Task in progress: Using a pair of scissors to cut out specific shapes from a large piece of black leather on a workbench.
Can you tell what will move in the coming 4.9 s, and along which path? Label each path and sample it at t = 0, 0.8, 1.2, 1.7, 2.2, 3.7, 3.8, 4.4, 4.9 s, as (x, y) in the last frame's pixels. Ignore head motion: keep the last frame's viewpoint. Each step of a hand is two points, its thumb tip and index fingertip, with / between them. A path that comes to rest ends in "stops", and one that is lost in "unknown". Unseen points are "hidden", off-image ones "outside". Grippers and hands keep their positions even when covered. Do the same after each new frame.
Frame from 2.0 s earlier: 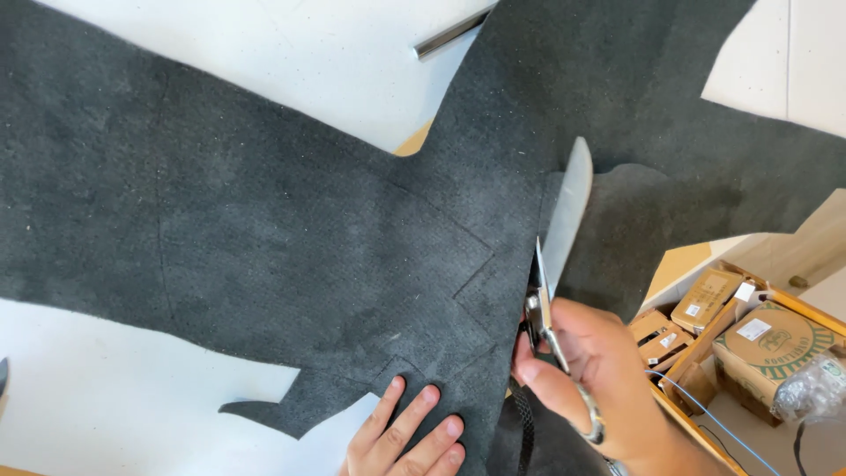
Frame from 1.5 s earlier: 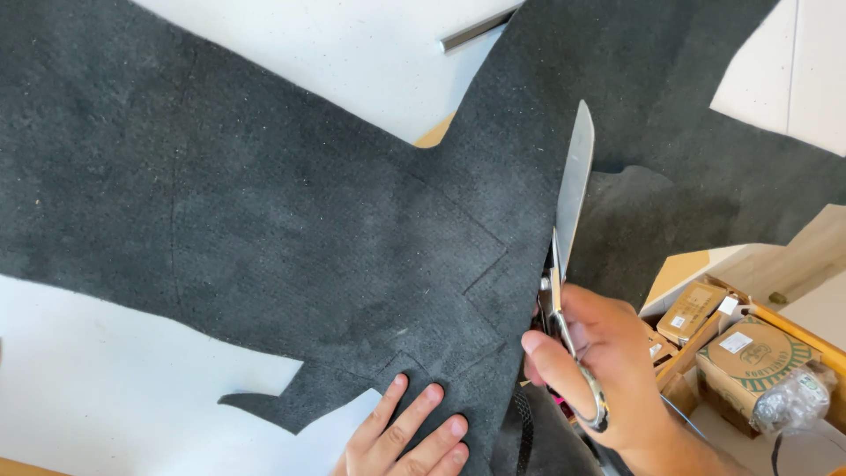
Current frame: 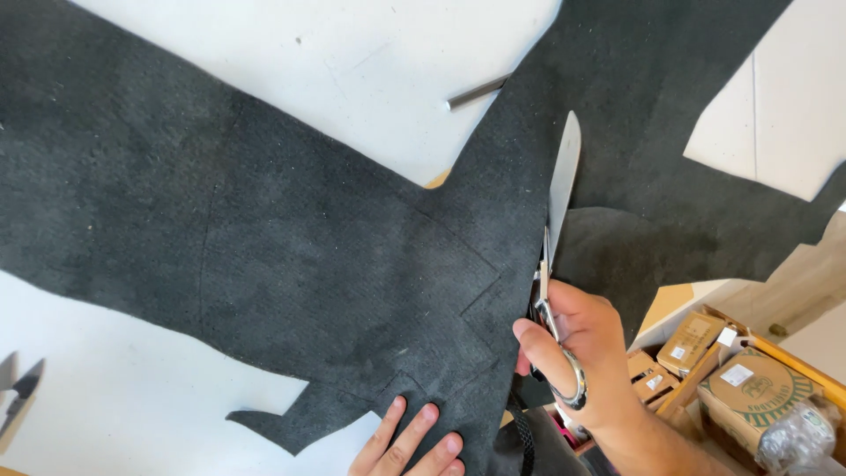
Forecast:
large metal scissors: (545, 280) outside (592, 423) (665, 415) (665, 302) (625, 406) (624, 408) (520, 387) (502, 357)
large irregular black leather sheet: (482, 225) (401, 243) stops
black leather panel: (611, 264) (611, 264) (537, 300) (411, 338) (390, 269) (423, 245) (425, 232) (409, 233) (418, 217)
left hand: (455, 470)/(466, 452) (273, 442)/(179, 461) (500, 234)/(543, 140) (334, 442)/(286, 430) (345, 363)/(326, 346) (491, 357)/(471, 323) (484, 348)/(470, 314) (455, 320)/(463, 321) (481, 315)/(478, 322)
right hand: (528, 334)/(519, 330) outside (581, 461)/(586, 422) (634, 402)/(629, 377) (678, 356)/(653, 298) (626, 443)/(620, 416) (623, 444)/(614, 424) (515, 423)/(509, 397) (492, 392)/(491, 378)

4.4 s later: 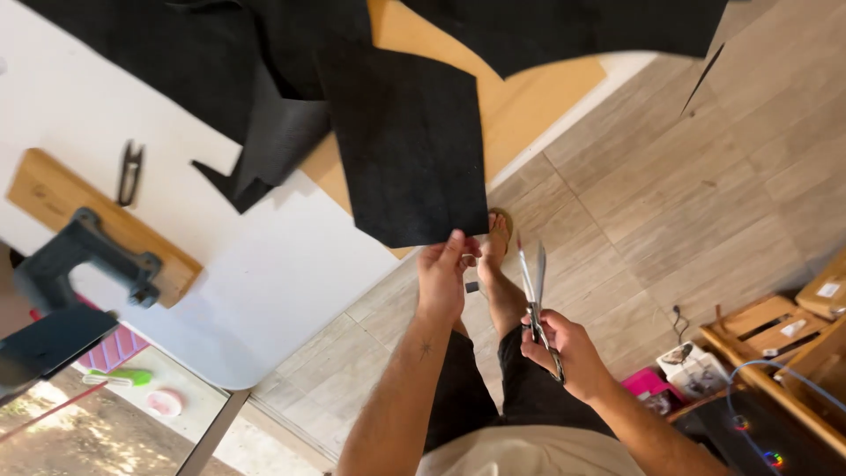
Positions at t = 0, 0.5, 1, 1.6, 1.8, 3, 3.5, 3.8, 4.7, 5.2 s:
large metal scissors: (534, 315) (499, 271) (498, 272) (497, 271) (495, 275) (491, 282) (496, 273) (499, 279) (501, 270) (529, 285)
black leather panel: (410, 148) (411, 127) (413, 135) (424, 142) (424, 149) (416, 157) (420, 167) (424, 168) (423, 176) (458, 189)
left hand: (455, 235)/(464, 237) (476, 226)/(473, 233) (476, 231)/(471, 237) (476, 243)/(471, 244) (474, 244)/(468, 247) (465, 240)/(447, 233) (467, 245)/(450, 233) (469, 248)/(456, 244) (469, 258)/(449, 241) (393, 261)/(396, 232)
right hand: (523, 349)/(522, 325) (482, 304)/(485, 293) (485, 300)/(486, 289) (485, 302)/(482, 288) (485, 303)/(483, 295) (479, 306)/(474, 293) (483, 298)/(479, 284) (485, 305)/(482, 294) (489, 296)/(487, 285) (523, 314)/(523, 303)

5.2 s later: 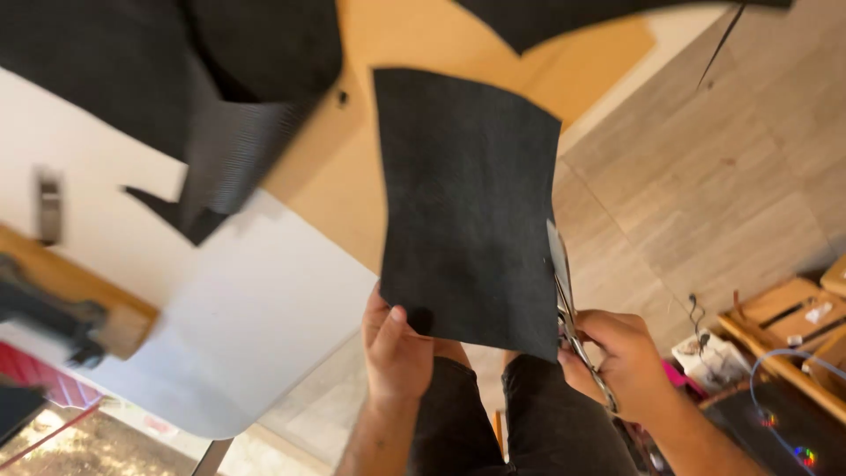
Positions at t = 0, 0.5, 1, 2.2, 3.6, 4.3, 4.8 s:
large metal scissors: (567, 324) (509, 219) hidden hidden hidden hidden hidden
black leather panel: (469, 212) (408, 132) hidden hidden hidden hidden hidden
left hand: (403, 311)/(403, 273) (331, 67)/outside unknown
right hand: (564, 361)/(563, 347) (522, 309)/(519, 281) outside unknown

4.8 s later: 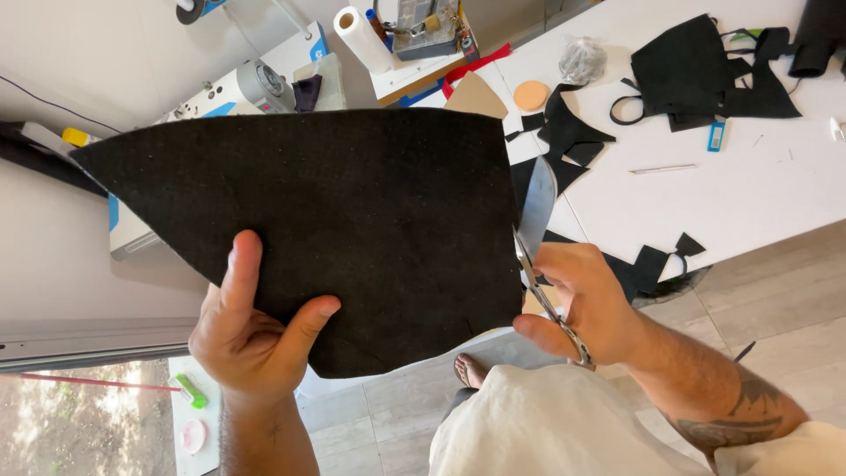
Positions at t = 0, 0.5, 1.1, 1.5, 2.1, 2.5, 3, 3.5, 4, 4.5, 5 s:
large metal scissors: (530, 275) (517, 282) (523, 274) (560, 303) (622, 443) outside outside outside (628, 343) (547, 386) (497, 373)
black leather panel: (350, 231) (353, 236) (373, 236) (392, 219) (468, 247) (506, 290) (530, 319) (534, 310) (394, 244) (427, 311) (434, 289)
left hand: (334, 301)/(246, 240) (331, 303)/(253, 239) (345, 304)/(277, 235) (368, 288)/(311, 207) (418, 315)/(411, 221) (449, 353)/(480, 267) (471, 385)/(530, 313) (467, 371)/(522, 298) (347, 302)/(351, 224) (393, 300)/(411, 247) (422, 351)/(400, 344)
right hand: (518, 327)/(507, 290) (505, 312)/(511, 301) (506, 312)/(502, 284) (532, 333)/(550, 327) (578, 459)/(600, 468) outside outside outside (568, 367)/(583, 339) (528, 415)/(558, 384) (494, 406)/(502, 387)

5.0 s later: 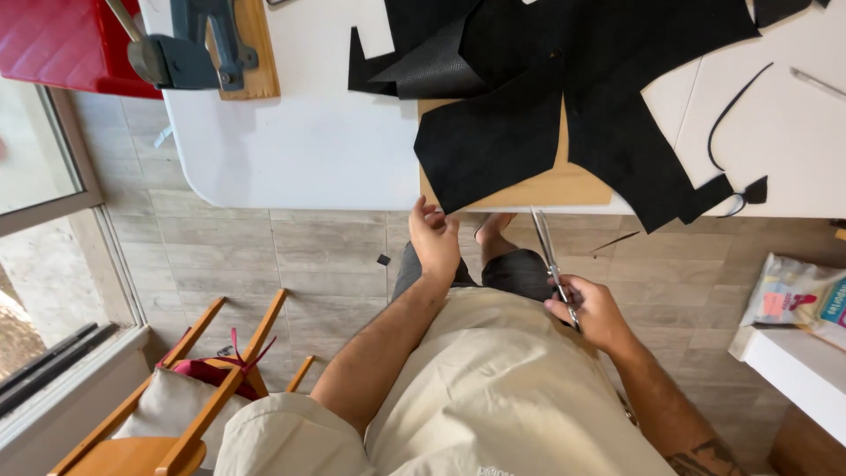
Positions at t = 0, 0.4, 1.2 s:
large metal scissors: (554, 271) (532, 247) (505, 195)
black leather panel: (489, 139) (505, 114) (489, 112)
left hand: (455, 218)/(421, 199) (474, 181)/(447, 166) (475, 176)/(461, 167)
right hand: (548, 308)/(552, 285) (535, 277)/(530, 271) (512, 224)/(508, 216)

